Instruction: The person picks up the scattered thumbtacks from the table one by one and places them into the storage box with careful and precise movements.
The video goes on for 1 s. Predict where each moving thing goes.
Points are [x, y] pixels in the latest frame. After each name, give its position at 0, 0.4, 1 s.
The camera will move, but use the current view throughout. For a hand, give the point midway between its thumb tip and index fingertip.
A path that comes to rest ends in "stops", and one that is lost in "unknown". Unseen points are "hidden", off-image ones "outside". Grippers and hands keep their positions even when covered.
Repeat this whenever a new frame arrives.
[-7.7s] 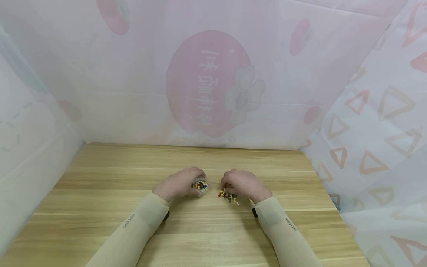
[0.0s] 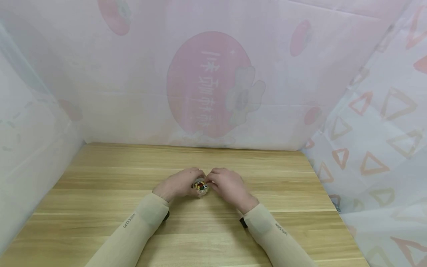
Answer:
right hand: [201, 184] [200, 185] [210, 186]

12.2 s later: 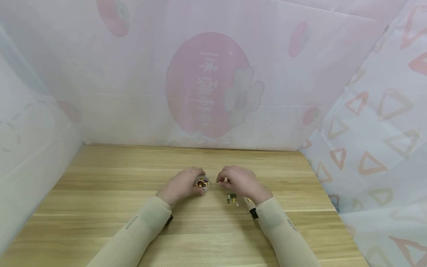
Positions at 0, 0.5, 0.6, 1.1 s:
right hand: [214, 184] [230, 190] [231, 191] unknown

